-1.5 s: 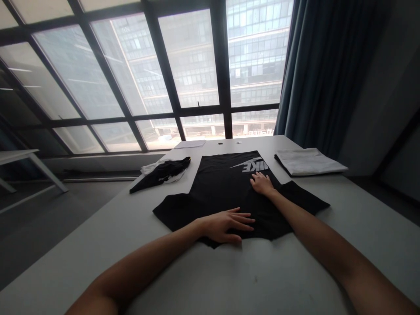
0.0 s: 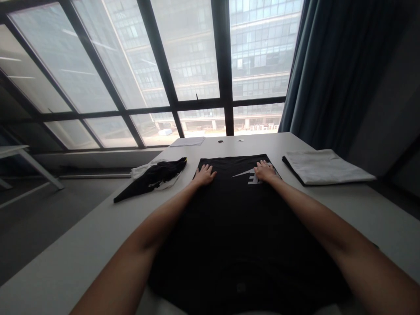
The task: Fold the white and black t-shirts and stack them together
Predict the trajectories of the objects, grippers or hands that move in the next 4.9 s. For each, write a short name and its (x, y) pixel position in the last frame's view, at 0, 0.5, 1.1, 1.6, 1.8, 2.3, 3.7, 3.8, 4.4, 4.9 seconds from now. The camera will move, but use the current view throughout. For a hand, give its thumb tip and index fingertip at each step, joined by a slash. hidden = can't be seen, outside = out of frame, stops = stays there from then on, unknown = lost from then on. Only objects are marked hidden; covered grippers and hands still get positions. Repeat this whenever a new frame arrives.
left hand: (217, 172)/(213, 166) (217, 164)/(214, 160) (225, 161)/(221, 159) (240, 192)/(241, 180) (223, 209)/(225, 196) (213, 208)/(213, 195) (219, 227)/(222, 210) unknown
right hand: (254, 167)/(256, 163) (260, 161)/(264, 158) (260, 160)/(264, 158) (242, 185)/(240, 176) (255, 203)/(254, 190) (262, 200)/(264, 189) (251, 208)/(250, 197) stops

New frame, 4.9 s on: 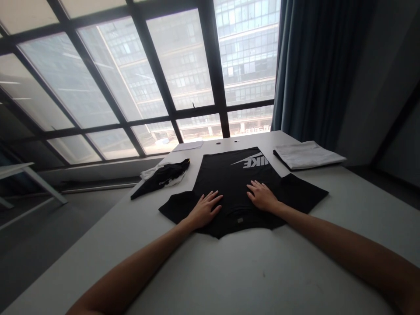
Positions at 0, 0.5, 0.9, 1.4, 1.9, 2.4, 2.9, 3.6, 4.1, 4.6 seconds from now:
left hand: (221, 206)/(224, 196) (228, 216)/(232, 200) (233, 231)/(243, 214) stops
right hand: (247, 193)/(247, 185) (245, 194)/(241, 187) (241, 208)/(233, 199) stops

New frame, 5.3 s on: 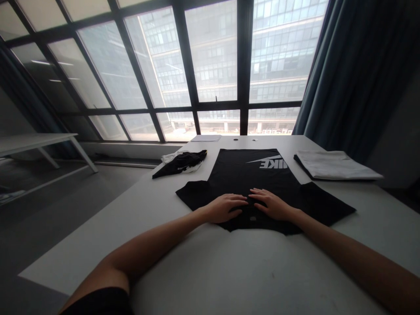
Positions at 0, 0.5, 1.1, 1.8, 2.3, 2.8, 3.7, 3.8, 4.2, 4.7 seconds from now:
left hand: (241, 213)/(250, 205) (202, 185)/(201, 184) (197, 186)/(190, 189) (209, 178)/(212, 176) (211, 186)/(214, 180) (215, 191)/(219, 186) (215, 192)/(220, 184) (217, 194)/(221, 186) (219, 203)/(224, 190) (205, 214)/(207, 207)
right hand: (255, 205)/(248, 197) (247, 196)/(241, 189) (216, 204)/(211, 200) (227, 182)/(225, 177) (227, 193)/(222, 186) (220, 199)/(217, 195) (220, 179)/(221, 178) (220, 175)/(221, 177) (221, 177)/(222, 173) (224, 182)/(222, 173)

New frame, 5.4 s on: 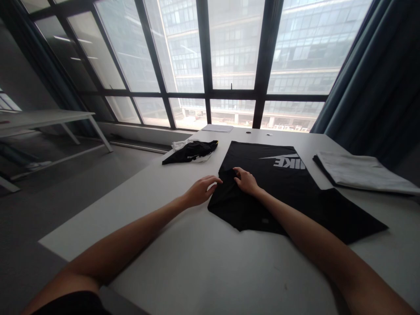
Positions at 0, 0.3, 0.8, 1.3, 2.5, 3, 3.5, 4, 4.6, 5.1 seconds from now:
left hand: (216, 186)/(223, 184) (223, 203)/(232, 191) (222, 186)/(228, 179) (221, 172)/(225, 169) (234, 180)/(234, 170) unknown
right hand: (235, 178)/(233, 169) (238, 177)/(234, 169) (229, 182)/(226, 175) (230, 182)/(226, 175) (246, 171)/(243, 164) (243, 177)/(239, 171) (242, 177)/(239, 172) (242, 177)/(239, 172) (240, 171)/(235, 171) (217, 222)/(214, 217)

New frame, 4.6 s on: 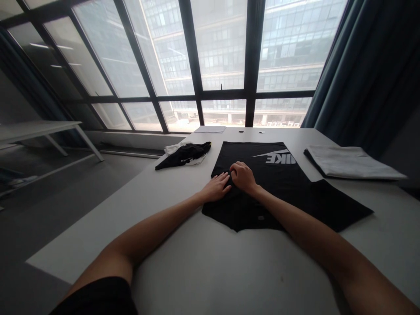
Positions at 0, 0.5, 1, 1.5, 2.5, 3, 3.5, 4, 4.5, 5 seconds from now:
left hand: (231, 187)/(232, 176) (232, 185)/(240, 182) (236, 190)/(238, 188) (237, 187)/(240, 185) (227, 190)/(230, 182) (228, 197)/(230, 185) (226, 198)/(230, 186) (219, 181)/(221, 175) (212, 175)/(215, 169) (211, 175)/(216, 169)
right hand: (234, 171)/(229, 171) (213, 224)/(210, 219) (213, 223)/(207, 215) (214, 222)/(208, 216) (213, 223)/(209, 215) (223, 203)/(227, 189) (219, 209)/(216, 206) (219, 214)/(219, 215) stops

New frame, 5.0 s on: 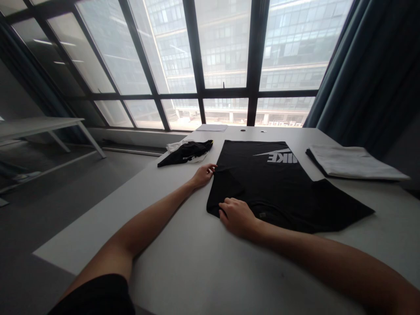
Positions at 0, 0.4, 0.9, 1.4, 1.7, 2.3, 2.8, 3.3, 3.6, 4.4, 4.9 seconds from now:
left hand: (212, 173)/(217, 167) (226, 182)/(224, 172) (229, 188)/(229, 179) (229, 189)/(230, 181) (230, 191)/(230, 180) (229, 187)/(230, 179) (226, 185)/(230, 177) (226, 183)/(229, 173) (228, 188)/(231, 178) (219, 175)/(222, 167) (216, 169)/(220, 162)
right hand: (220, 212)/(219, 211) (220, 211)/(220, 213) (220, 211)/(221, 213) (217, 215)/(219, 218) (212, 222)/(212, 218) (216, 213)/(217, 217) (228, 199)/(230, 188) unknown

